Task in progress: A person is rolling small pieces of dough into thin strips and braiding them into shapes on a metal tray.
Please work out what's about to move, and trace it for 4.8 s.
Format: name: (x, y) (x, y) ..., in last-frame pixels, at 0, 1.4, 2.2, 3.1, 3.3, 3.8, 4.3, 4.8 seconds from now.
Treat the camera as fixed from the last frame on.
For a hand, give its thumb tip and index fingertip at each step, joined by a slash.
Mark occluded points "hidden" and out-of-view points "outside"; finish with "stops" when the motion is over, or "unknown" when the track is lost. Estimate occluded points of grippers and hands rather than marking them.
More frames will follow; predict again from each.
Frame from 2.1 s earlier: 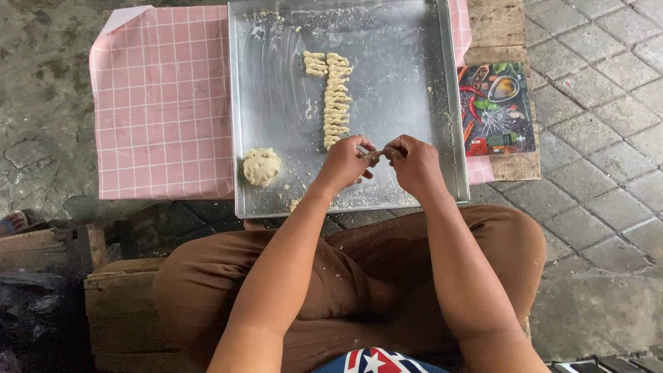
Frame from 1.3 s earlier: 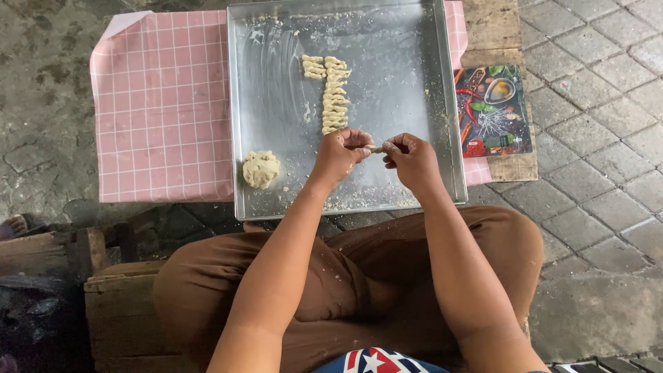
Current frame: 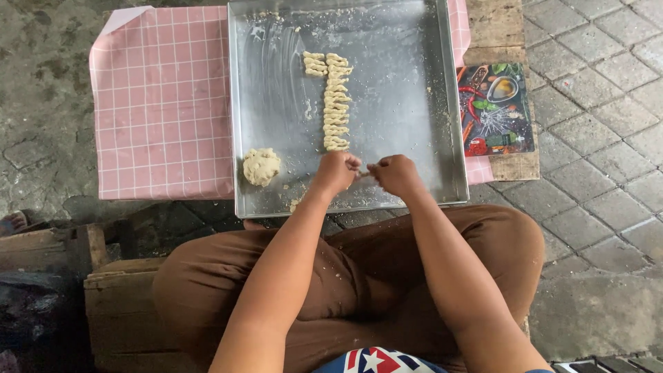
large dough ball: (261, 167) (261, 167) (261, 167) (272, 188) (266, 180) (324, 169) (349, 190) (372, 185)
twisted dough strip: (364, 173) (313, 64) (308, 88) stops
left hand: (356, 174)/(359, 166) (298, 75)/(310, 62) (279, 84)/(281, 77) (275, 202)/(271, 179) (275, 190)/(266, 171) (308, 160)/(317, 141) (312, 155)/(349, 148) (392, 180)/(386, 158)
right hand: (375, 166)/(375, 175) (349, 74)/(340, 70) (366, 77)/(365, 75) (352, 236)/(354, 220) (357, 233)/(360, 230) (373, 166)/(361, 155) (344, 178)/(346, 193) (421, 156)/(389, 140)

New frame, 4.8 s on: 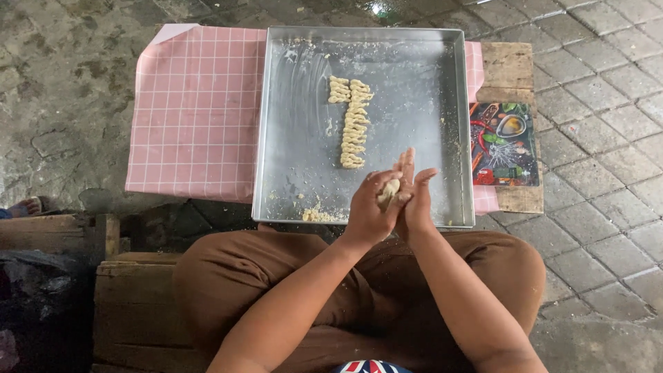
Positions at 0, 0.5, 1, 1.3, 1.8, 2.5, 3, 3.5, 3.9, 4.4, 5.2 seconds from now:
large dough ball: (388, 193) (363, 191) (385, 194) (399, 202) (364, 183) (322, 163) (302, 178) (303, 187) stops
small dough lump: hidden hidden hidden hidden (375, 183) (376, 196) (378, 178) (387, 174) (377, 171) (389, 169) (396, 175)
left hand: (407, 190)/(401, 172) (353, 156)/(373, 165) (392, 176)/(389, 144) (421, 227)/(418, 174) (371, 197)/(367, 186) (329, 169)/(324, 163) (295, 163)/(267, 147) (385, 180)/(386, 169) (382, 174)/(380, 171) (389, 174)/(388, 163) (351, 155)/(351, 150)
right hand: (434, 171)/(405, 157) (345, 212)/(357, 181) (410, 169)/(383, 174) (457, 161)/(406, 152) (370, 195)/(378, 177) (381, 194)/(382, 190) (388, 181)/(387, 176) (388, 176)/(392, 171) (382, 175)/(387, 161) (390, 171)/(391, 167) (397, 170)/(394, 175)

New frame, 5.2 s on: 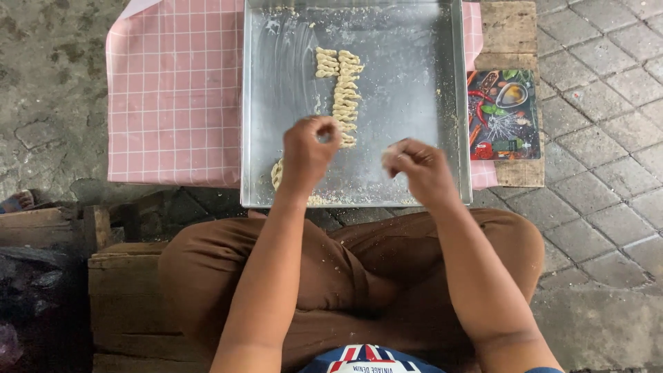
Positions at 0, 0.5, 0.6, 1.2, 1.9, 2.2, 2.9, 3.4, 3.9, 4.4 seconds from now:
small dough lump: (390, 155) (514, 120) (513, 123) (493, 130) (493, 130) (493, 130) (491, 131) (470, 109) (381, 152) (373, 150)
left hand: (341, 136)/(340, 131) (290, 163)/(293, 164) (288, 166)/(292, 164) (292, 151)/(292, 166) (286, 165)/(289, 165) (286, 165)/(286, 158) (293, 142)/(286, 143) (358, 144)/(359, 130) (380, 151)/(379, 147) (374, 150)/(369, 154)
right hand: (390, 150)/(387, 155) (513, 120)/(525, 113) (508, 123)/(518, 122) (549, 111)/(549, 103) (550, 109)/(551, 114) (548, 114)/(550, 114) (501, 129)/(505, 130) (469, 114)/(474, 111) (388, 148)/(388, 153) (380, 149)/(378, 153)

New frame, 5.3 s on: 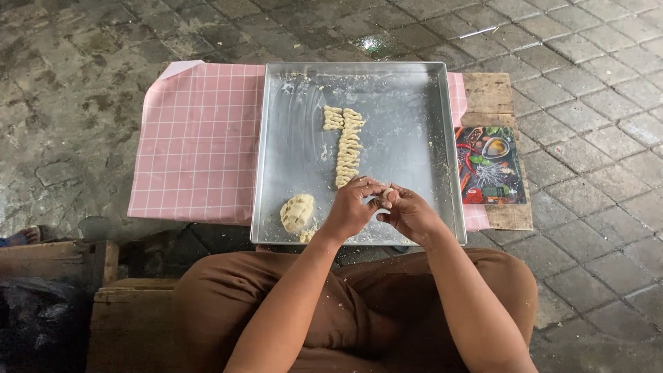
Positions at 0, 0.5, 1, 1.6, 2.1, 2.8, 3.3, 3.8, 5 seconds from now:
small dough lump: (387, 195) (372, 190) (386, 189) (376, 193) (379, 191) (371, 188) (380, 185) (372, 189) (384, 189)
left hand: (388, 199)/(387, 191) (375, 188)/(377, 198) (385, 187)/(389, 191) (380, 189)/(382, 195) (379, 185)/(385, 191) (376, 182)/(380, 188) (377, 182)/(384, 188) (379, 186)/(380, 191) (383, 188)/(384, 189)
right hand: (392, 188)/(379, 193) (365, 204)/(366, 177) (387, 182)/(381, 191) (381, 189)/(367, 171) (372, 194)/(376, 176) (364, 200)/(373, 168) (383, 185)/(380, 181) (375, 191)/(368, 175) (384, 189)/(388, 171)

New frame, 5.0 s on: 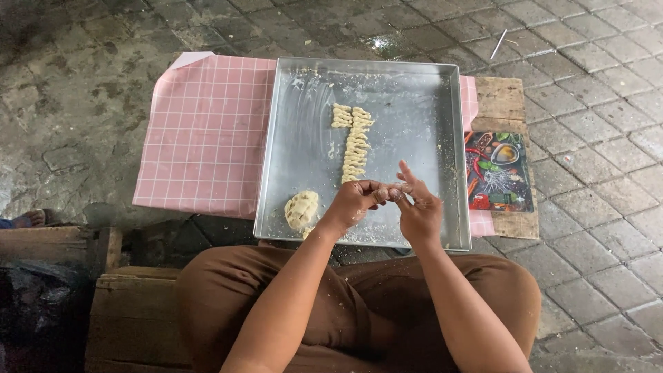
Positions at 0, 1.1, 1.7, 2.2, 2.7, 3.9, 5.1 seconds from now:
left hand: (390, 189)/(390, 190) (390, 188)/(396, 203) (389, 189)/(388, 201) (388, 186)/(393, 198) (386, 187)/(387, 196) (386, 188)/(389, 194) (387, 188)/(394, 192)
right hand: (391, 191)/(396, 173) (387, 193)/(394, 191) (380, 203)/(382, 191) (393, 196)/(388, 178) (388, 192)/(378, 183) (385, 195)/(378, 173) (389, 191)/(385, 192)

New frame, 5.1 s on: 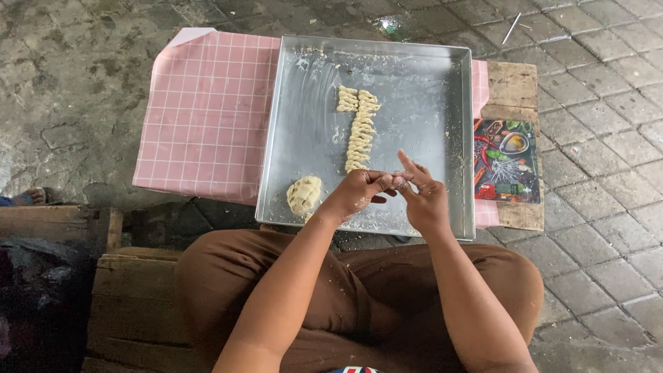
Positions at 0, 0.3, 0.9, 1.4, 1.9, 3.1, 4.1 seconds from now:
small dough lump: (400, 179) (385, 177) (393, 177) (385, 177) (394, 175) (395, 178) hidden
left hand: (393, 174)/(400, 179) (389, 169)/(394, 178) (394, 167)/(398, 181) (388, 169)/(389, 173) (385, 160)/(398, 172) (397, 174)/(396, 177) (409, 201)/(415, 200)
right hand: (395, 178)/(391, 178) (381, 191)/(384, 166) (390, 183)/(389, 169) (382, 186)/(387, 161) (390, 181)/(390, 174) (393, 180)/(397, 177) (455, 163)/(416, 146)

